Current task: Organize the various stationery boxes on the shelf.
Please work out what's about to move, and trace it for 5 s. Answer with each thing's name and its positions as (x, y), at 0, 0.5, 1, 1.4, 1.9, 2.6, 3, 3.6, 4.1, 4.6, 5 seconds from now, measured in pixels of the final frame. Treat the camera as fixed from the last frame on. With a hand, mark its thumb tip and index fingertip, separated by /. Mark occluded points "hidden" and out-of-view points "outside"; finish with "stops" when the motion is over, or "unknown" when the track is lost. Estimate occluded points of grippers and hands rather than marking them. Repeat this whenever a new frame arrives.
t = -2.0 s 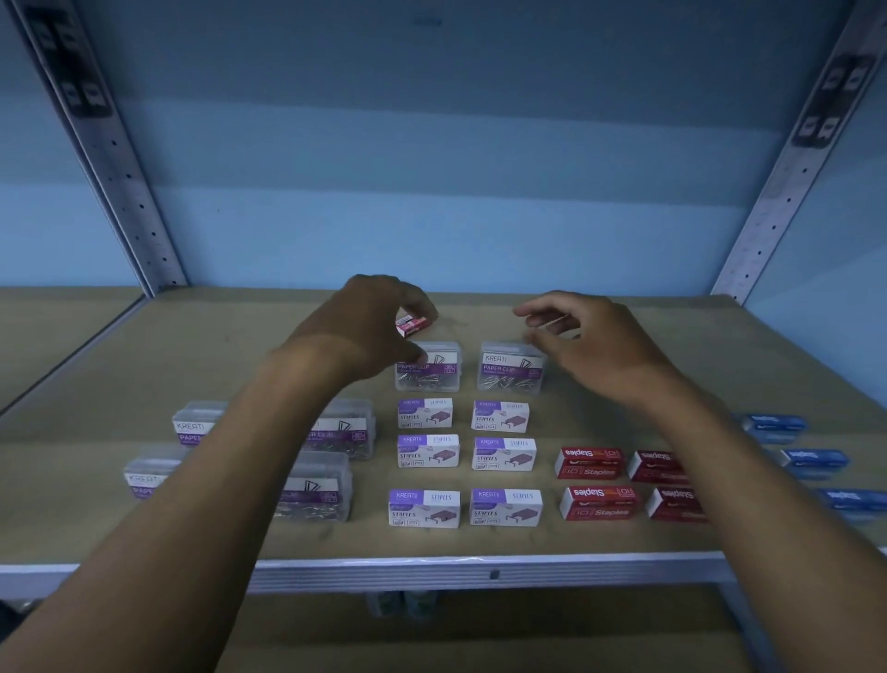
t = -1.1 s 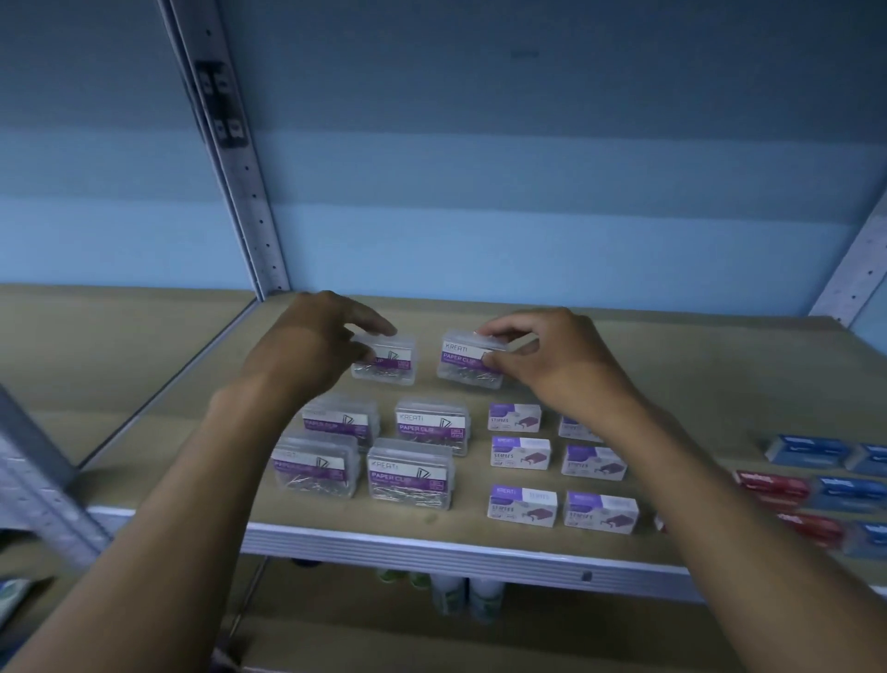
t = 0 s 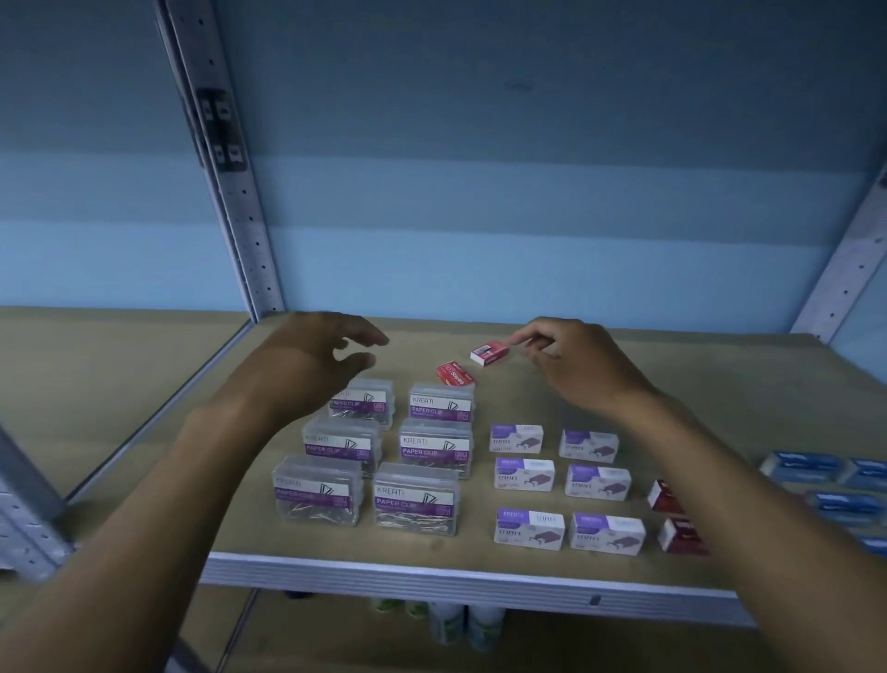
red staples box: (455, 375) (455, 375) (459, 373) (503, 364) (524, 404) (525, 406) (523, 408) (523, 408) (526, 407) (596, 398) (692, 453)
red staples box: (488, 352) (485, 354) (507, 345) (562, 370) (574, 406) (573, 404) (584, 389) (573, 412) (581, 412) (649, 406) (749, 452)
left hand: (375, 355)/(389, 339) (435, 369)/(467, 352) (444, 374)/(463, 362) (498, 378)/(489, 353) (511, 411)/(516, 386) (507, 395)/(517, 387) (499, 385)/(517, 388) (498, 390)/(517, 390) (517, 398)/(520, 386) (579, 392)/(578, 380) (678, 433)/(667, 423)
right hand: (536, 343)/(509, 344) (504, 353)/(468, 335) (504, 352)/(498, 347) (567, 356)/(546, 360) (578, 380)/(559, 381) (585, 411)/(577, 389) (581, 381)/(568, 339) (566, 392)/(555, 326) (584, 408)/(574, 397) (649, 401)/(637, 390) (743, 447)/(736, 440)

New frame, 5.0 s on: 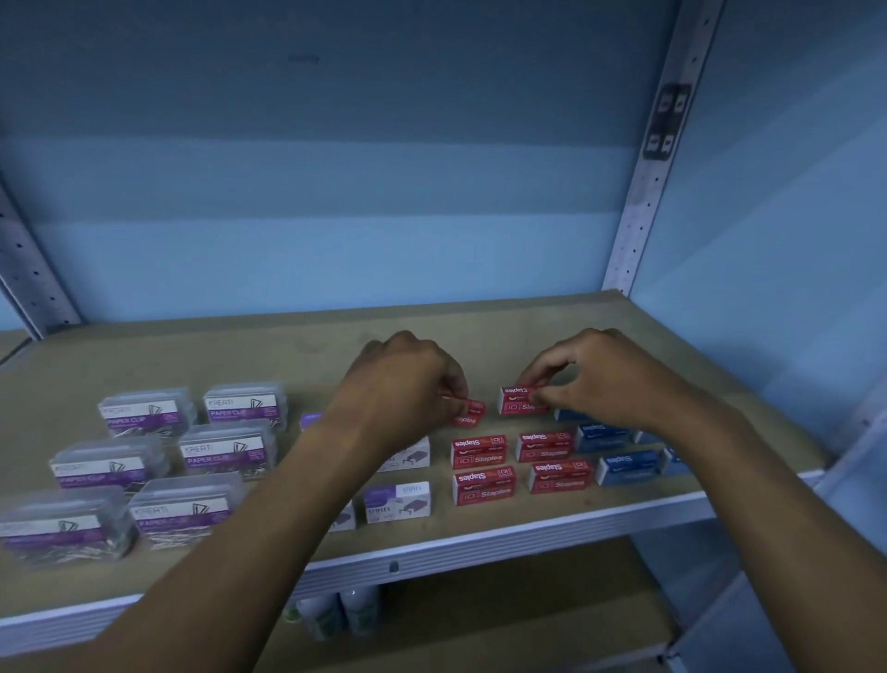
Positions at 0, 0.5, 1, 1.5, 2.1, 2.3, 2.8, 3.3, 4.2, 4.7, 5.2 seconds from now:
red staples box: (467, 411) (486, 418) (494, 419) stops
blue staples box: (601, 436) (601, 436) (601, 436) (601, 436) (605, 435) (607, 435) (610, 434) (630, 431) (634, 446) stops
blue staples box: (659, 427) (659, 427) (659, 427) (659, 427) (659, 427) (659, 427) (660, 428) (674, 428) (678, 441) stops
left hand: (469, 394)/(464, 386) (486, 408)/(478, 398) (505, 391)/(499, 367) (644, 455)/(617, 421) (651, 460)/(636, 439) (653, 460)/(636, 432) (624, 420)/(602, 398) (635, 416)/(620, 402) (656, 435)/(624, 420) (657, 463)/(625, 428) (622, 398)/(595, 375)
right hand: (527, 397)/(520, 392) (529, 408)/(521, 401) (594, 378)/(573, 376) (704, 462)/(677, 439) (690, 461)/(673, 444) (693, 460)/(677, 440) (670, 419)/(653, 406) (684, 419)/(669, 408) (686, 425)/(660, 416) (683, 465)/(659, 438) (676, 393)/(651, 370)

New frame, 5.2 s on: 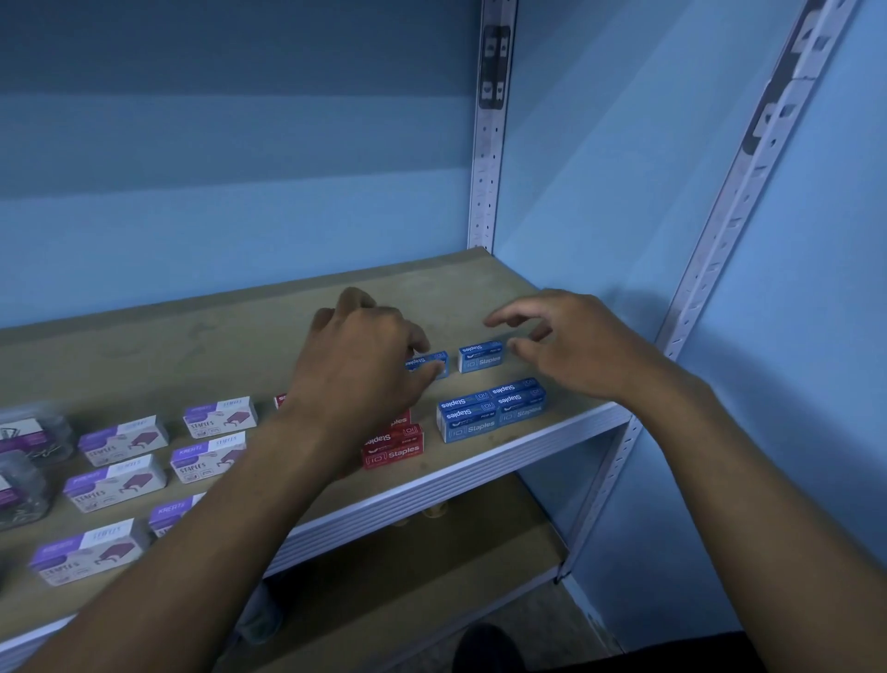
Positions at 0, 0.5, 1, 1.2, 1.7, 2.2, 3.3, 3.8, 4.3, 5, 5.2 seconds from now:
red staples box: (399, 419) (399, 419) hidden hidden hidden hidden (317, 431) (321, 434) (318, 442) (321, 449) (330, 445)
red staples box: (394, 445) (394, 445) (394, 445) (394, 445) (394, 445) (394, 445) (394, 445) (394, 445) (394, 445) (309, 475) (319, 472)
blue staples box: (430, 365) (430, 368) (465, 380) (466, 387) (461, 394) (457, 395) hidden hidden hidden hidden hidden
blue staples box: (481, 355) (479, 359) (506, 376) (503, 379) (506, 379) (504, 383) hidden hidden hidden hidden hidden
left hand: (447, 356)/(428, 336) (421, 354)/(421, 343) (454, 364)/(457, 354) (454, 376)/(454, 367) (488, 414)/(455, 382) (486, 420)/(456, 376) (316, 427)/(316, 392) (328, 431)/(329, 398) (321, 430)/(331, 407) (335, 465)/(339, 426) (347, 462)/(345, 426)
right hand: (508, 342)/(483, 323) (489, 350)/(468, 347) (514, 365)/(491, 366) (510, 366)/(488, 370) (495, 393)/(478, 362) (510, 425)/(481, 379) (371, 408)/(359, 394) (378, 409)/(360, 398) (385, 412)/(370, 407) (384, 454)/(365, 422) (384, 453)/(365, 424)

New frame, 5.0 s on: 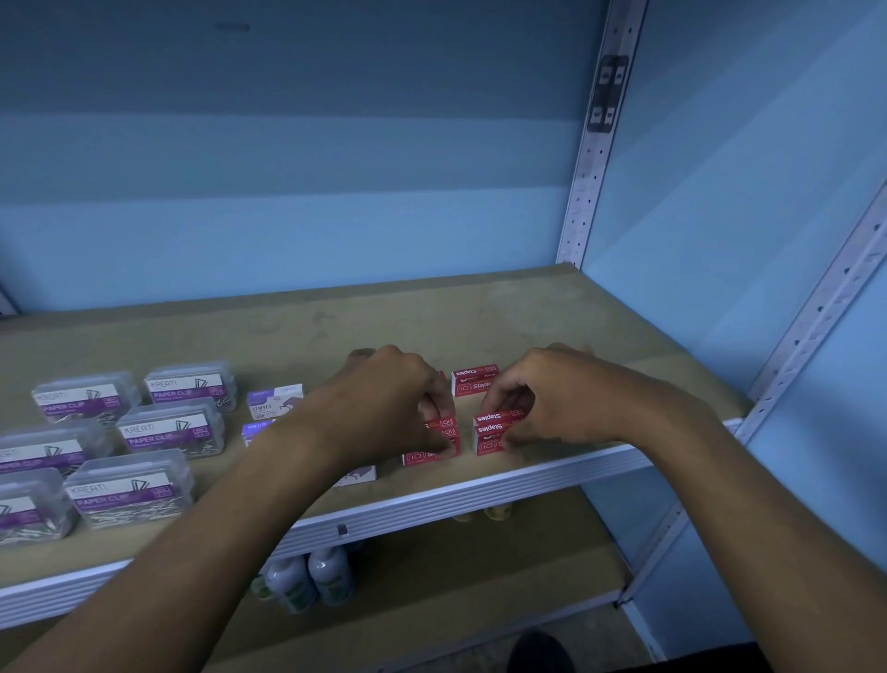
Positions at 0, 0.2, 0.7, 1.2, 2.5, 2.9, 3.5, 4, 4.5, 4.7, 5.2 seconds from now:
red staples box: (435, 384) (435, 384) (435, 384) (435, 384) (448, 413) (450, 415) (451, 416) (439, 418) hidden hidden hidden
red staples box: (474, 380) (474, 380) (474, 380) (474, 380) (491, 409) (492, 409) (493, 411) (490, 411) hidden hidden hidden
red staples box: (430, 450) (437, 449) (445, 450) stops
purple and white staples box: (256, 432) (256, 432) (256, 432) (256, 432) (256, 432) (256, 432) (256, 432) (256, 432) (256, 432) (284, 432) (286, 432)
left hand: (453, 444)/(454, 412) (464, 443)/(459, 413) (472, 440)/(470, 409) (447, 377)/(440, 358) (454, 406)/(453, 397) (478, 432)/(463, 394) (473, 444)/(469, 393) (378, 394)/(384, 369) (276, 428)/(287, 403) (284, 434)/(298, 407) (288, 431)/(300, 410)
right hand: (494, 441)/(476, 411) (494, 441)/(476, 413) (490, 439)/(470, 415) (495, 365)/(482, 349) (488, 395)/(472, 395) (486, 453)/(467, 400) (484, 446)/(462, 404) (430, 378)/(421, 349) (344, 413)/(321, 395) (339, 417)/(315, 391) (346, 422)/(328, 413)

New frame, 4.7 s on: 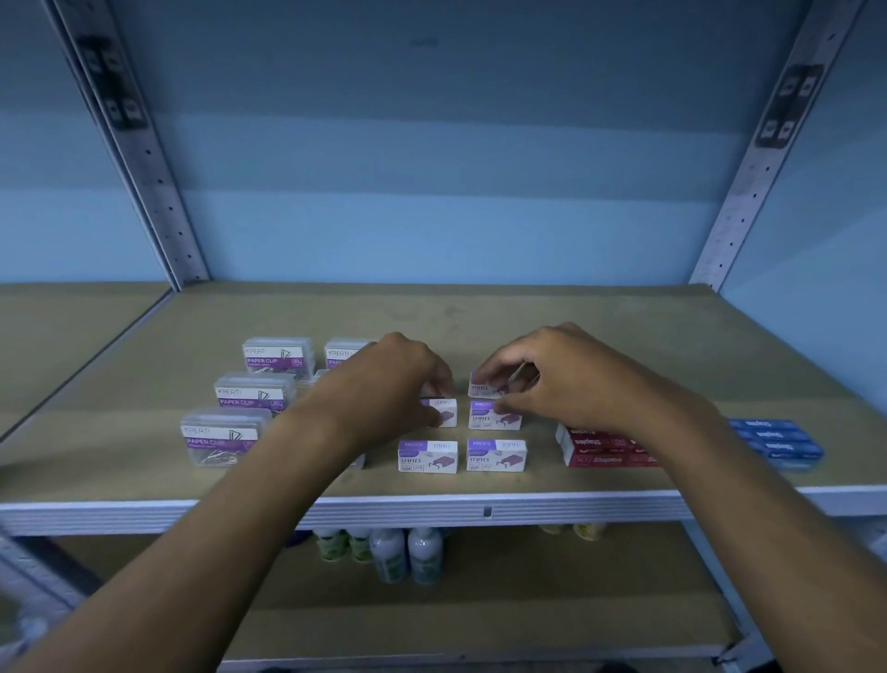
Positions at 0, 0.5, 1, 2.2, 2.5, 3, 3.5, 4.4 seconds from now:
purple and white staples box: (438, 412) (436, 412) (433, 423) (445, 435) (448, 435) (450, 435) (441, 433) (441, 433)
purple and white staples box: (495, 415) (493, 414) (497, 424) (493, 433) stops
left hand: (442, 413)/(453, 391) (442, 411)/(452, 395) (439, 421)/(450, 402) (454, 463)/(453, 430) (461, 460)/(456, 429) (463, 455)/(463, 425) (465, 446)/(458, 409) (443, 377)/(459, 367)
right hand: (494, 407)/(472, 379) (494, 412)/(478, 401) (492, 420)/(477, 408) (487, 461)/(474, 435) (488, 461)/(472, 436) (487, 460)/(470, 434) (476, 422)/(468, 394) (492, 381)/(471, 375)

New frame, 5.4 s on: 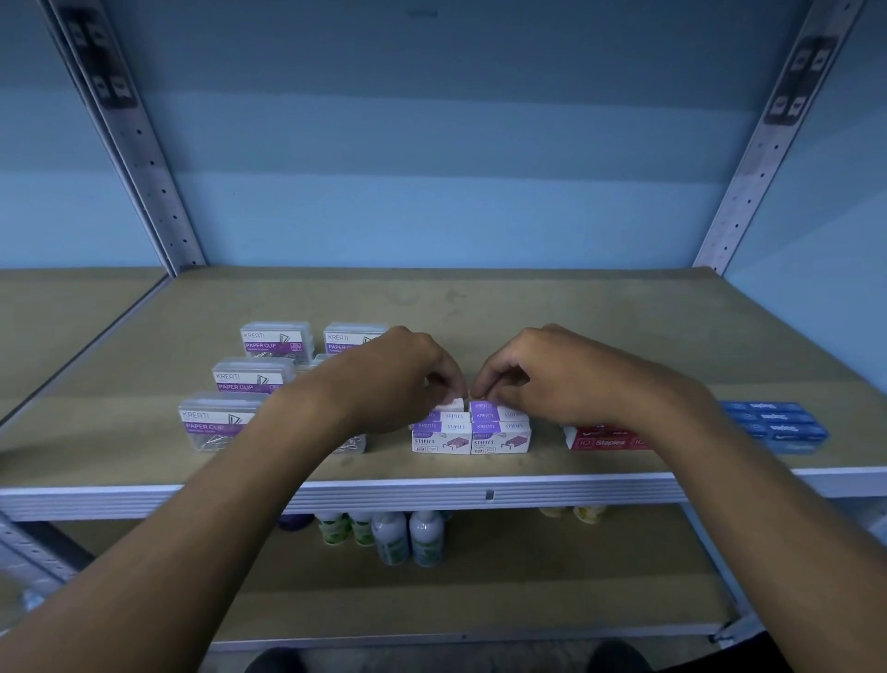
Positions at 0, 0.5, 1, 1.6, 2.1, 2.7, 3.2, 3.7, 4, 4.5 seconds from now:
clear paper clip box: (254, 376) (254, 376) (254, 376) (254, 376) (254, 376) (240, 382) (229, 392) (235, 394) (241, 394) (252, 392)
clear paper clip box: (331, 369) (331, 369) (331, 369) (331, 369) (331, 369) (334, 376) (327, 387) stops
clear paper clip box: (219, 420) (219, 420) (219, 420) (219, 420) (219, 420) (219, 420) (219, 420) (226, 426) (236, 425) (246, 426)
left hand: (446, 385)/(468, 395) (458, 451)/(459, 401) (459, 441)/(461, 405) (400, 388)/(407, 349) (272, 361)/(280, 336) (248, 370)/(272, 355) (239, 380)/(264, 371) (237, 436)/(270, 368) (248, 435)/(277, 366) (261, 431)/(288, 366)
right hand: (494, 387)/(470, 396) (492, 453)/(475, 409) (486, 450)/(477, 414) (433, 373)/(427, 337) (351, 366)/(341, 324) (344, 370)/(321, 346) (337, 372)/(314, 368) (316, 444)/(318, 374) stops

